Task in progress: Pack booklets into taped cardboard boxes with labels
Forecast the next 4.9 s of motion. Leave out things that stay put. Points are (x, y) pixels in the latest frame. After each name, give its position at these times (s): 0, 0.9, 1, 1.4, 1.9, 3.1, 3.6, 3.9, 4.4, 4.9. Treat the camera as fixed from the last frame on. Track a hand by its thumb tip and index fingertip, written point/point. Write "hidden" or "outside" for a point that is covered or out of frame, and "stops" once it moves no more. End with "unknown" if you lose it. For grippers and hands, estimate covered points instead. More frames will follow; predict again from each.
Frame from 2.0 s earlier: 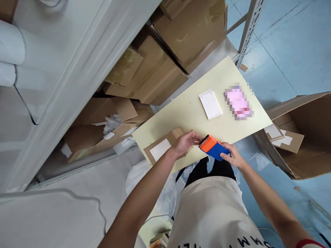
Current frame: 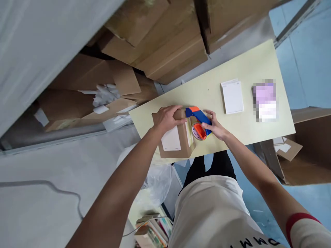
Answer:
blue and orange tape dispenser: (199, 123) (202, 164) (206, 156) (202, 128) (209, 150) (202, 160) (202, 147) (202, 138) (184, 163) (166, 205)
small labelled cardboard box: (173, 134) (174, 131) (176, 131) (170, 133) (170, 133) (173, 130) (162, 133) stops
left hand: (186, 119)/(183, 107) (182, 109)/(178, 110) (168, 110)/(167, 113) (179, 133)/(168, 116) (185, 132)/(177, 117) (179, 125)/(164, 104) (178, 138)/(166, 120) unknown
right hand: (201, 123)/(204, 111) (208, 173)/(205, 152) (208, 163)/(208, 143) (207, 137)/(201, 117) (212, 160)/(211, 139) (208, 166)/(206, 147) unknown

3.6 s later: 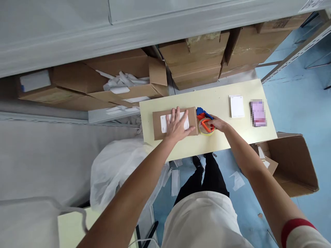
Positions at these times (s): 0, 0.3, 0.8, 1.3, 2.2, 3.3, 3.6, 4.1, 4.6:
blue and orange tape dispenser: (207, 143) (208, 134) (194, 151) (194, 166) outside outside stops
small labelled cardboard box: (175, 123) (175, 123) (176, 123) (176, 123) (176, 123) (177, 126) (178, 127) (187, 133) (187, 134)

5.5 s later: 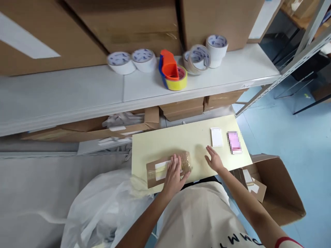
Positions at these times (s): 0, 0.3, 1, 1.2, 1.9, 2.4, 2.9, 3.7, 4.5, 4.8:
white adhesive label: hidden (215, 136) (215, 142) (215, 140) (215, 144) (208, 137) (204, 141) (203, 140) (187, 179) (184, 188)
left hand: (187, 171)/(180, 156) (212, 151)/(209, 144) (212, 144)/(210, 145) (212, 141)/(211, 145) (213, 139)/(211, 141) (207, 132)/(202, 131) (215, 139)/(215, 144) (205, 131)/(205, 134) (166, 204)/(170, 198) (163, 221)/(170, 211)
right hand: (206, 156)/(204, 147) (216, 146)/(214, 137) (219, 150)/(215, 151) (218, 147)/(217, 150) (218, 152)/(216, 151) (214, 144)/(214, 146) (214, 143)/(213, 146) (217, 152)/(218, 140) (189, 195)/(209, 177) (167, 223)/(161, 219)

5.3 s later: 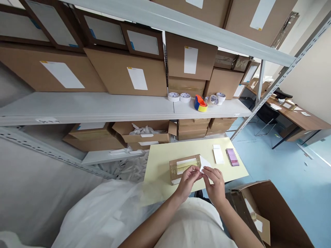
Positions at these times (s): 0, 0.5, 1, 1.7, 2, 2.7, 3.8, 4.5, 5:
white adhesive label: (205, 166) (205, 168) (204, 169) (193, 168) (193, 166) (198, 168) (202, 177) (193, 157) (199, 147)
label backing paper: hidden hidden hidden hidden hidden hidden (185, 173) (164, 158) (147, 156)
left hand: (201, 170)/(199, 172) (201, 173)/(199, 175) (199, 172)/(197, 177) (200, 175)/(197, 182) (202, 179)/(199, 185) (200, 183)/(196, 187) (179, 169)/(176, 174) (150, 163)/(147, 167) (144, 162)/(141, 166)
right hand: (205, 174)/(200, 171) (205, 176)/(199, 174) (202, 177)/(198, 175) (198, 180)/(198, 178) (200, 182)/(198, 181) (202, 181)/(201, 184) (212, 174)/(213, 181) (206, 151)/(207, 157) (204, 146)/(205, 151)

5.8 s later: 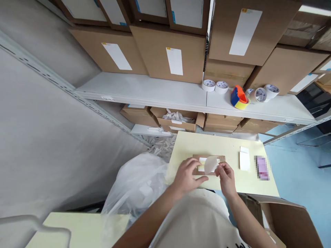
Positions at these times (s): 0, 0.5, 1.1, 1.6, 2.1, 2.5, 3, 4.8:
white adhesive label: (211, 164) (209, 165) (211, 172) (210, 164) stops
left hand: (204, 173)/(201, 166) (200, 166)/(197, 168) (201, 171)/(199, 177) (200, 162)/(201, 168) (200, 163)/(200, 169) (201, 161)/(200, 170) (199, 160)/(195, 164) (199, 162)/(194, 160)
right hand: (219, 165)/(218, 169) (219, 171)/(219, 163) (220, 171)/(218, 172) (219, 163)/(217, 164) (219, 164)/(216, 164) (217, 165)/(216, 163) (221, 165)/(219, 165) (216, 166)/(225, 157)

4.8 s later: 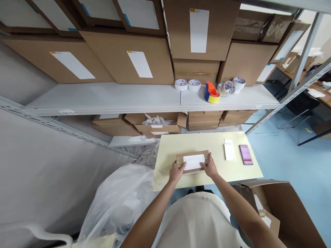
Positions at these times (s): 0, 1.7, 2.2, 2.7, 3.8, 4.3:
small labelled cardboard box: (193, 163) (233, 190) (311, 236) outside (295, 230) hidden
white adhesive label: (194, 162) (230, 189) (296, 233) outside hidden hidden
left hand: (184, 163)/(180, 161) (216, 168)/(215, 165) (284, 205)/(278, 199) unknown
right hand: (202, 162)/(210, 152) (252, 200)/(249, 193) outside outside (250, 193)/(243, 187) (196, 193)/(195, 189)

